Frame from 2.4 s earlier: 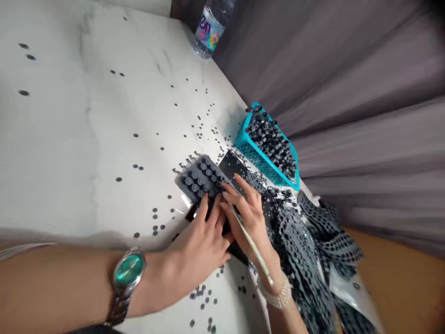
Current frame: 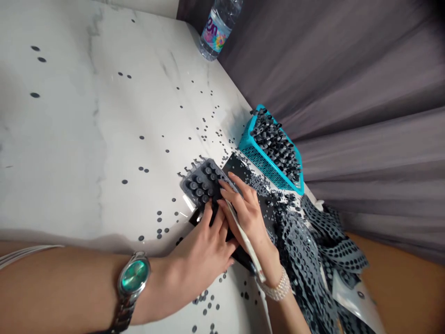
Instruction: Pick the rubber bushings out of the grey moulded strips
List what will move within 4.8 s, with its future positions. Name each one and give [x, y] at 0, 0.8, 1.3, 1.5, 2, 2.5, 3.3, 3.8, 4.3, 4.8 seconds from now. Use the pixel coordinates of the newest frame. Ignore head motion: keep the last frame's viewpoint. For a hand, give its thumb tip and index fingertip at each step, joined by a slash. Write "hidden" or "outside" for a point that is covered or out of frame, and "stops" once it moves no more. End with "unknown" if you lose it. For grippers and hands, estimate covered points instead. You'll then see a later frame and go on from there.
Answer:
thin white picking tool: [245, 238] [254, 226] [239, 222] [247, 205] [250, 236] [237, 223] [241, 216] [243, 195] [244, 229] [236, 224]
left hand: [235, 256]/[228, 231] [237, 258]/[242, 227] [234, 257]/[235, 228] [233, 257]/[241, 228] [232, 258]/[233, 233] [233, 256]/[232, 229] [230, 259]/[237, 234] [232, 263]/[244, 232] [233, 259]/[236, 233] [234, 258]/[234, 231]
right hand: [225, 200]/[217, 194] [228, 191]/[223, 184] [223, 187]/[215, 183] [233, 175]/[228, 172] [223, 197]/[217, 193] [224, 186]/[216, 180] [218, 186]/[213, 180] [228, 170]/[223, 168] [215, 193]/[208, 186] [216, 184]/[207, 182]

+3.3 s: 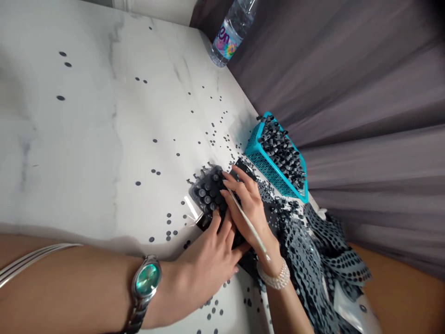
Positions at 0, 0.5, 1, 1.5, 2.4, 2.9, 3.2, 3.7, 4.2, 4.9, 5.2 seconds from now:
thin white picking tool: [248, 223] [249, 201] [252, 236] [243, 231] [309, 242] [307, 267] [286, 288] [280, 295] [273, 281] [283, 314] [271, 302]
grey moulded strip of rubber bushings: [216, 193] [221, 194] [214, 192] [215, 193] [227, 186] [226, 183] stops
left hand: [234, 265]/[241, 239] [236, 269]/[248, 238] [237, 265]/[240, 238] [238, 264]/[238, 237] [235, 211]/[242, 193] [248, 258]/[255, 235] [248, 266]/[255, 233] [249, 281]/[257, 252] [250, 301]/[258, 255] [249, 297]/[254, 258] [249, 298]/[259, 256]
right hand: [226, 191]/[221, 185] [235, 176]/[231, 173] [223, 198]/[216, 191] [224, 189]/[215, 187] [299, 218]/[292, 216] [298, 232]/[292, 225] [270, 246]/[268, 238] [266, 247]/[265, 242] [273, 241]/[269, 235] [264, 255]/[262, 251] [264, 252]/[260, 245]

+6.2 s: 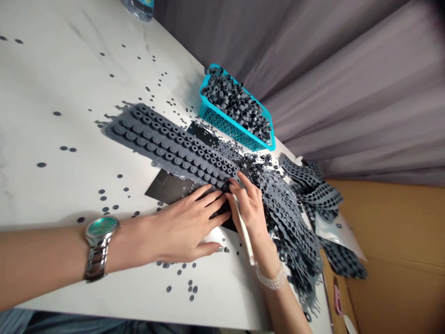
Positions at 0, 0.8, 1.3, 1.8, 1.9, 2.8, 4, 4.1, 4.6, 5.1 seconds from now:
thin white picking tool: [244, 230] [256, 248] [241, 240] [265, 239] [250, 235] [258, 235] [244, 232] [240, 228] [240, 217] [245, 244]
left hand: [225, 246]/[231, 213] [224, 248]/[228, 216] [225, 251]/[230, 215] [223, 238]/[225, 206] [222, 232]/[221, 202] [221, 232]/[220, 203] [222, 234]/[220, 204] [221, 234]/[220, 205] [222, 239]/[220, 204] [223, 242]/[220, 209]
right hand: [231, 195]/[226, 191] [234, 206]/[230, 201] [233, 202]/[229, 196] [242, 201]/[240, 196] [232, 199]/[228, 193] [236, 198]/[233, 188] [224, 196]/[219, 190] [221, 193]/[216, 188] [235, 184]/[231, 180] [223, 202]/[217, 198]

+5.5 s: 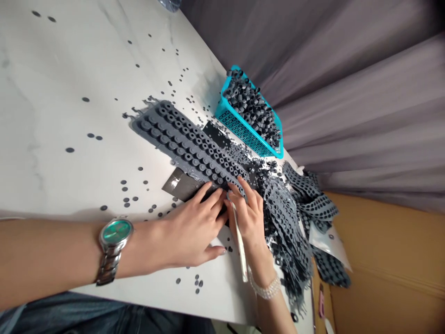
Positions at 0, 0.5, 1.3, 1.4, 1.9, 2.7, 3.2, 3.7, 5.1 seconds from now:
thin white picking tool: [240, 242] [247, 244] [263, 230] [269, 235] [246, 230] [254, 222] [238, 243] [253, 231] [252, 214]
left hand: [228, 249]/[227, 210] [227, 250]/[225, 212] [229, 249]/[231, 210] [225, 244]/[228, 209] [211, 207]/[217, 180] [208, 219]/[217, 188] [208, 219]/[215, 185] stops
right hand: [232, 200]/[226, 195] [231, 206]/[225, 200] [251, 202]/[249, 196] [252, 201]/[251, 195] [228, 192]/[224, 186] [242, 189]/[239, 183] [222, 199]/[219, 195] [245, 195]/[241, 187] [243, 180]/[240, 176]

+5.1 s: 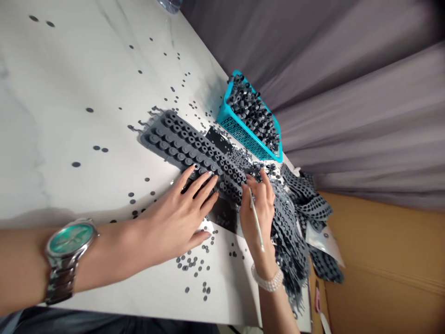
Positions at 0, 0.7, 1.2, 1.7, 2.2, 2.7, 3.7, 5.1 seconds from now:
thin white picking tool: [257, 221] [241, 253] [234, 242] [249, 250] [236, 246] [262, 235] [239, 247] [234, 247]
left hand: [212, 230]/[219, 192] [213, 228]/[216, 190] [213, 229]/[216, 192] [214, 230]/[220, 193] [213, 231]/[217, 194] [213, 231]/[221, 194] [209, 217]/[213, 186] [206, 216]/[211, 188]
right hand: [246, 186]/[243, 183] [223, 206]/[219, 201] [224, 200]/[218, 194] [230, 208]/[227, 204] [223, 203]/[219, 198] [251, 197]/[250, 189] [220, 203]/[217, 198] [216, 202]/[214, 197]

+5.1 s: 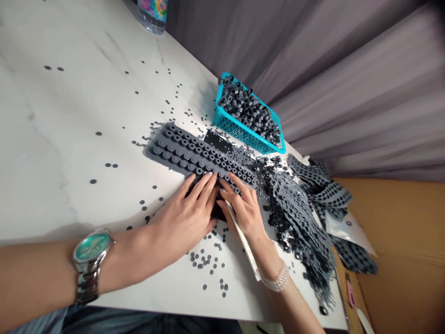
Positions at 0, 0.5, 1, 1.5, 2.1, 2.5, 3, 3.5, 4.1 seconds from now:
thin white picking tool: [243, 240] [253, 222] [247, 225] [242, 227] [256, 217] [244, 221] [235, 215] [253, 226] [240, 234]
left hand: [214, 215]/[215, 187] [216, 217]/[217, 186] [215, 216]/[216, 187] [216, 217]/[215, 188] [216, 217]/[218, 186] [218, 218]/[216, 191] [218, 218]/[218, 191] [212, 221]/[214, 196] [212, 221]/[212, 200]
right hand: [222, 200]/[218, 195] [243, 188]/[238, 181] [227, 190]/[221, 185] [223, 191]/[219, 186] [239, 183]/[235, 175] [221, 188]/[216, 184] [221, 181]/[215, 178] [229, 189]/[223, 183] [217, 196]/[212, 194]

